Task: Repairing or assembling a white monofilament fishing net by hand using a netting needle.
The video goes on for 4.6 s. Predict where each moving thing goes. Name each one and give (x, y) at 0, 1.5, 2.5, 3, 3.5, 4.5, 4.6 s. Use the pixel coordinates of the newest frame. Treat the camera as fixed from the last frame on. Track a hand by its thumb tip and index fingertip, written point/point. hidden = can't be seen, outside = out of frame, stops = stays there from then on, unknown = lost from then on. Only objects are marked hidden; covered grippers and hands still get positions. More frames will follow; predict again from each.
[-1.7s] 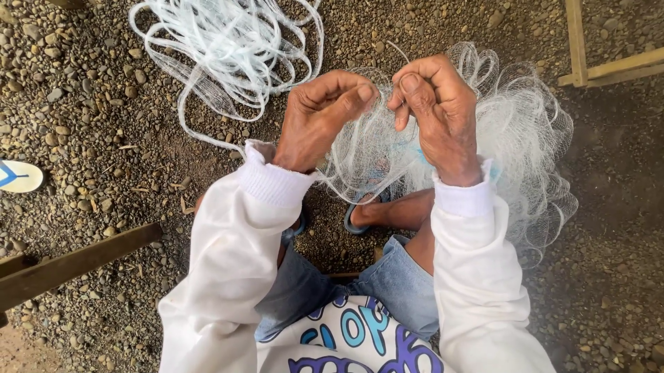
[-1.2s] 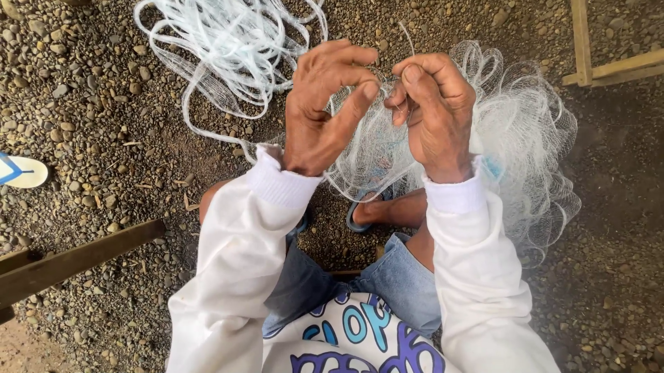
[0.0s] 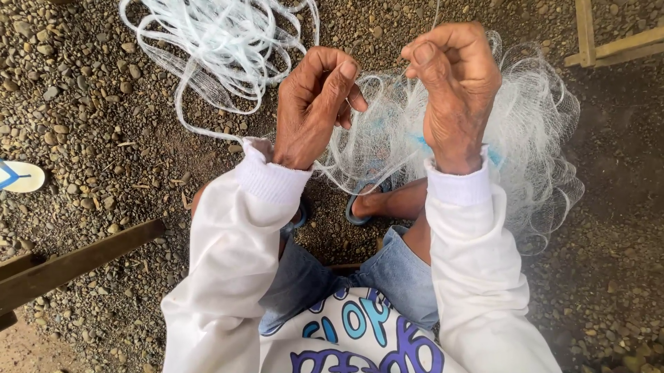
white monofilament fishing net: (399, 140) (382, 149) (384, 150) (390, 147) (394, 144) (381, 149) (381, 150)
thin needle-like threading line: (436, 21) (374, 71) (375, 75) (398, 49) (408, 48) (377, 87) (379, 88)
left hand: (349, 66)/(355, 74) (367, 81)/(372, 69) (369, 83)/(371, 70) (359, 92)/(372, 67) (364, 92)/(370, 86) (339, 76)/(352, 78) (339, 77)/(351, 81)
right hand: (419, 49)/(424, 43) (373, 76)/(375, 77) (376, 86)/(373, 81) (407, 61)/(405, 65) (414, 59)/(414, 63) (389, 97)/(387, 100) (391, 97)/(389, 102)

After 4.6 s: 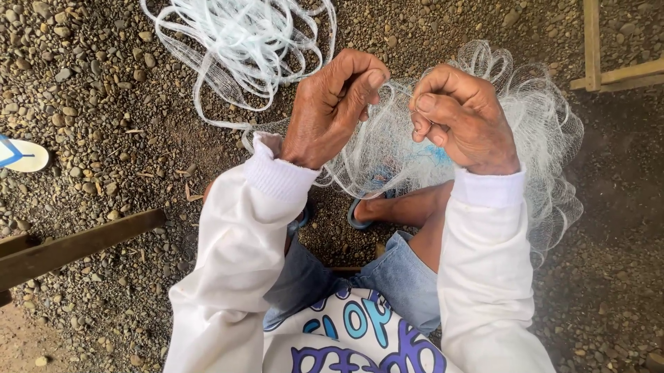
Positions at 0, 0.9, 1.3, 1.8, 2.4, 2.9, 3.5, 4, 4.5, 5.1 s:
white monofilament fishing net: (405, 150) (408, 156) (407, 148) (409, 149) (402, 152) (411, 149) (411, 150) (416, 154) (418, 146) (395, 147)
thin needle-like threading line: (407, 91) (402, 83) (397, 83) (405, 82) (400, 86) (444, 40) (448, 37) (441, 39) (480, 28) (391, 84)
left hand: (374, 75)/(384, 81) (403, 91)/(418, 77) (372, 71)/(383, 57) (391, 84)/(403, 75) (390, 84)/(404, 89) (377, 103)/(393, 95) (387, 89)/(383, 104) (376, 72)/(380, 84) (378, 74)/(380, 87) (361, 67)/(364, 80)
right hand: (418, 100)/(415, 105) (411, 94)/(407, 88) (416, 105)/(417, 95) (414, 106)/(416, 61) (394, 104)/(390, 95) (438, 70)/(426, 69) (434, 69)/(425, 72) (432, 71)/(425, 69) (462, 64)/(459, 51) (412, 86)/(402, 87)

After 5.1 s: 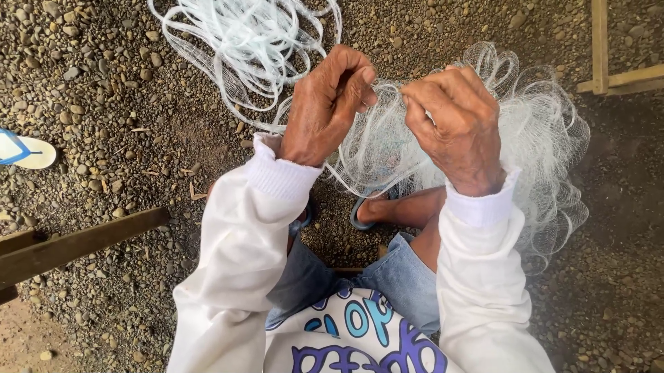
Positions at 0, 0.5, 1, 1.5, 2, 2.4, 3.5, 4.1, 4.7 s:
white monofilament fishing net: (399, 150) (400, 155) (402, 157) (409, 152) (413, 150) (412, 150) stops
thin needle-like threading line: (396, 87) (397, 85) (399, 74) (420, 60) (434, 56) (434, 56) (431, 57) (414, 66) (396, 95)
left hand: (367, 70)/(369, 83) (386, 87)/(388, 87) (395, 87)/(399, 85) (373, 84)/(392, 85) (377, 85)/(377, 98) (387, 87)/(385, 102) (388, 92)/(395, 98) (389, 86)/(393, 88) (383, 78)/(387, 74)
right hand: (417, 89)/(407, 90) (408, 91)/(402, 88) (398, 90)/(421, 47) (426, 72)/(425, 68) (429, 76)/(428, 73) (427, 77)/(425, 74) (426, 76)/(426, 75) (416, 84)/(416, 82) (401, 103)/(403, 109)

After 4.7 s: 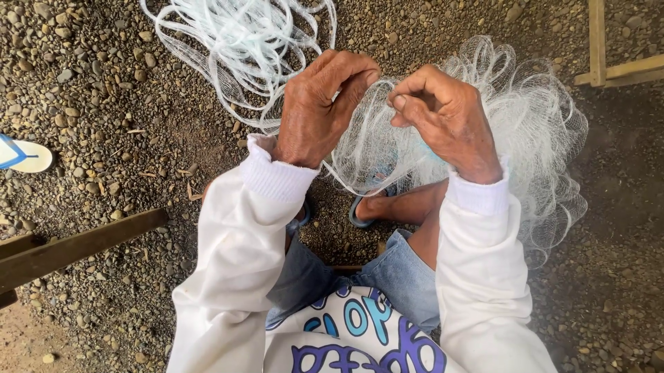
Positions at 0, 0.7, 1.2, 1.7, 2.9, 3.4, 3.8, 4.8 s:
thin needle-like threading line: (388, 91) (392, 95) (398, 85) (386, 92) (389, 83) (383, 92) (433, 53) (386, 75)
left hand: (374, 74)/(378, 70) (367, 74)/(380, 64) (391, 92)/(400, 79) (363, 67)/(372, 61) (385, 91)/(394, 93) (373, 82)/(379, 82) (372, 95)/(378, 103) (359, 64)/(362, 72)
right hand: (393, 99)/(396, 105) (401, 110)/(393, 110) (398, 97)/(397, 96) (393, 115)/(397, 109) (402, 108)/(388, 71) (391, 113)/(385, 105) (424, 83)/(413, 82) (397, 96)/(388, 92)

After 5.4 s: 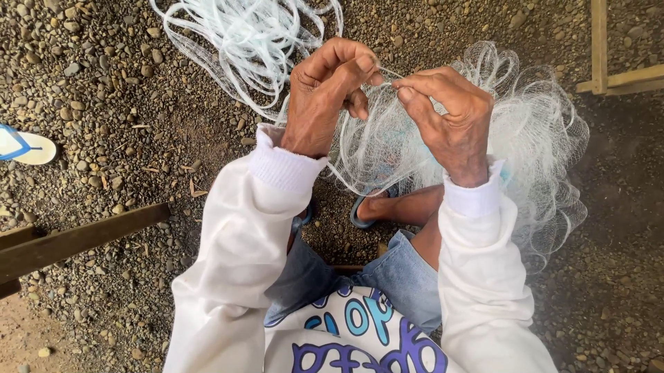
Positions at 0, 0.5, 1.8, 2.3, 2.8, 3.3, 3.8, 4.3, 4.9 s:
left hand: (369, 57)/(373, 67) (369, 56)/(372, 64) (367, 55)/(365, 62) (381, 64)/(381, 58) (393, 71)/(397, 63) (400, 83)/(407, 70) (375, 62)/(393, 59) (388, 66)/(397, 72) (366, 54)/(373, 59)
right hand: (402, 87)/(396, 83) (398, 85)/(398, 75) (401, 95)/(395, 83) (406, 84)/(406, 90) (409, 82)/(409, 84) (413, 81)/(413, 80) (413, 81)/(413, 85) (402, 90)/(402, 85) (423, 109)/(421, 103)

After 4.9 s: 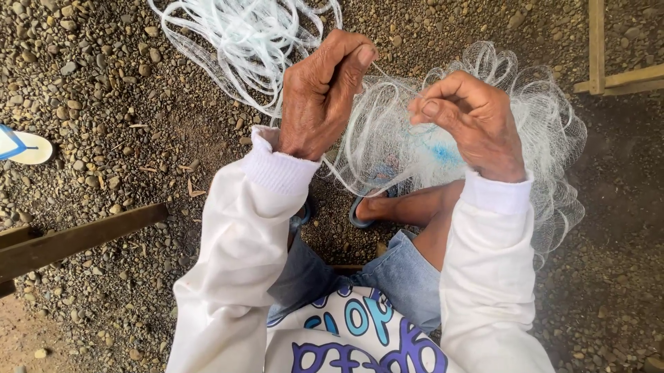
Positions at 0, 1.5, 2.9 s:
thin needle-like threading line: (388, 77) (433, 55) (426, 53)
left hand: (367, 54)/(374, 59) (392, 94)/(395, 103) (385, 68)/(387, 81)
right hand: (423, 109)/(422, 103) (432, 78)/(423, 76) (424, 79)/(421, 74)

